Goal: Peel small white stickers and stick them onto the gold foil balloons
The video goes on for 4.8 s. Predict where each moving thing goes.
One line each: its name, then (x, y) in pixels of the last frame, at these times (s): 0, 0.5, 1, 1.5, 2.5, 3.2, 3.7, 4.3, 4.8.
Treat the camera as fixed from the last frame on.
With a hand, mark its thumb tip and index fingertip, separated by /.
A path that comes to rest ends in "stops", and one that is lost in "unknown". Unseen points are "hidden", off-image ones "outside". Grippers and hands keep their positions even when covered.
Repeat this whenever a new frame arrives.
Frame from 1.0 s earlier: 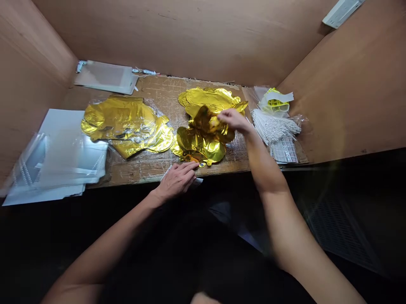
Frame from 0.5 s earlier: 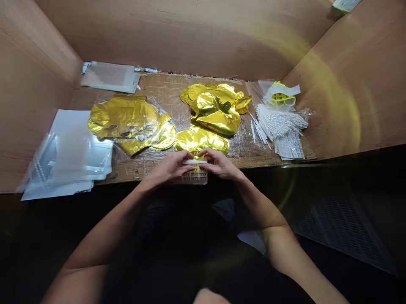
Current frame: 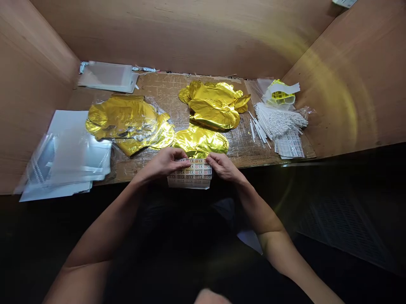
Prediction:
gold foil balloon: (201, 141) (201, 141) (201, 141) (201, 141) (198, 140) (207, 108) (214, 116) (214, 116) hidden
gold foil balloon: hidden hidden hidden hidden hidden (200, 142) (200, 142) (199, 142) (216, 113)
left hand: (194, 163)/(187, 164) (184, 154)/(177, 159) (184, 154)/(182, 160) (183, 154)/(178, 165) (196, 175)/(195, 174) (185, 158)/(188, 161) (183, 155)/(177, 166) (197, 172)/(198, 171) (194, 169)/(198, 165)
right hand: (205, 159)/(211, 167) (207, 161)/(210, 166) (201, 160)/(202, 152) (199, 165)/(195, 162) (203, 145)/(209, 150) (216, 118)/(216, 121) (191, 163)/(190, 163) (201, 147)/(206, 147) (231, 106)/(234, 110)

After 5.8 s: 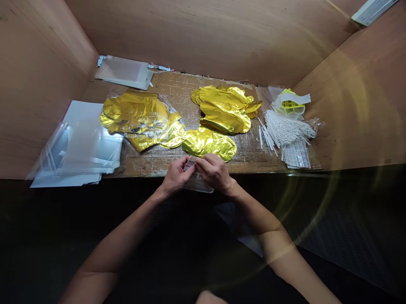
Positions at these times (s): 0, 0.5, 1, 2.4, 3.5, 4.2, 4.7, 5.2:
white sticker sheet: (198, 177) (198, 178) (198, 175) (199, 172) (206, 173) (197, 177) stops
gold foil balloon: (209, 144) (209, 144) (209, 144) (209, 144) (227, 112) (225, 119) stops
left hand: (198, 165)/(195, 164) (197, 165)/(196, 166) (197, 165)/(197, 166) (195, 165)/(197, 166) (196, 166)/(200, 162) (190, 156)/(187, 161) (189, 157)/(186, 161) (187, 160)/(184, 162)
right hand: (198, 162)/(198, 163) (198, 162)/(196, 163) (199, 162)/(197, 163) (204, 162)/(205, 166) (251, 101)/(245, 109) (207, 165)/(204, 163) (207, 167)/(204, 165) (208, 165)/(207, 166)

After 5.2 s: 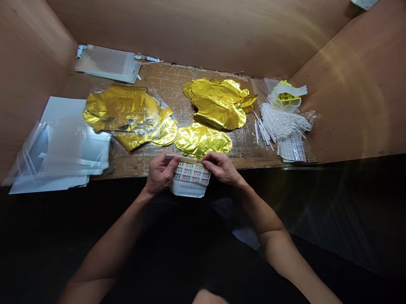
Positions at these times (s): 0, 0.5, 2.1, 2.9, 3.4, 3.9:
gold foil balloon: (203, 140) (203, 140) (221, 108) (214, 112) stops
left hand: (180, 158)/(177, 160) (179, 157)/(177, 160) (196, 167)/(199, 161) (181, 154)/(178, 158) (199, 173)/(202, 171) (199, 173)/(202, 171)
right hand: (203, 162)/(201, 164) (203, 164)/(197, 161) (247, 103)/(247, 102) (213, 161)/(212, 162) (205, 144)/(207, 144) (223, 120)/(226, 128)

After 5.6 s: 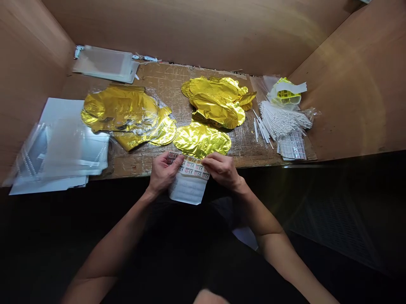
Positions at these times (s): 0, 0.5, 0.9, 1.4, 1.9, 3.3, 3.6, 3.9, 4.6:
gold foil balloon: (202, 139) (202, 139) (202, 139) (202, 139) (202, 139) hidden (209, 114) stops
left hand: (185, 156)/(180, 160) (182, 156)/(177, 161) (184, 158)/(178, 164) (185, 157)/(176, 167) (186, 157)/(178, 168) (192, 162)/(196, 163) (185, 153)/(179, 167) (191, 161)/(187, 165) (191, 164)/(186, 168)
right hand: (204, 164)/(201, 164) (203, 165)/(200, 166) (198, 162)/(195, 159) (196, 165)/(194, 164) (194, 164)/(192, 163) unknown

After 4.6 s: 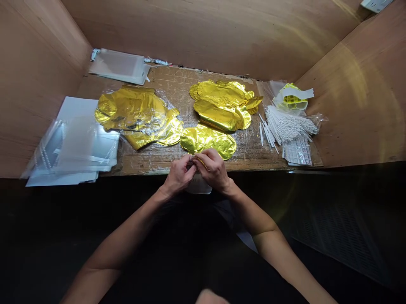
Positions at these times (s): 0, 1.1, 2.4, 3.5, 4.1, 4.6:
left hand: (196, 164)/(191, 168) (197, 166)/(195, 169) (195, 165)/(198, 165) (195, 165)/(199, 164) (192, 163)/(193, 164) (195, 163)/(197, 164)
right hand: (197, 160)/(194, 156) (200, 161)/(200, 162) (199, 163)/(200, 164) (201, 165)/(199, 165) (201, 162)/(200, 157) (201, 163)/(198, 160)

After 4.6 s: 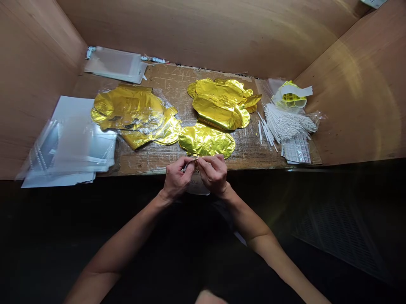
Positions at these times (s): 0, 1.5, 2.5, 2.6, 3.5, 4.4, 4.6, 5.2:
white sticker sheet: (197, 182) (195, 182) (203, 172) (203, 173) (191, 170) (200, 176) (195, 188) hidden
gold foil balloon: (207, 140) (207, 140) (204, 139) (204, 139) (224, 115) stops
left hand: (193, 163)/(196, 163) (193, 164)/(195, 164) (199, 173)/(203, 173) (200, 173)/(203, 174) (191, 152)/(187, 154) (196, 155)/(195, 159) (204, 170)/(203, 172) (203, 174)/(201, 176)
right hand: (199, 162)/(196, 159) (198, 162)/(198, 164) (204, 150)/(210, 153) (205, 149)/(211, 154) (200, 166)/(200, 165) (209, 157)/(208, 158) (207, 149)/(207, 152) (204, 147)/(210, 150)

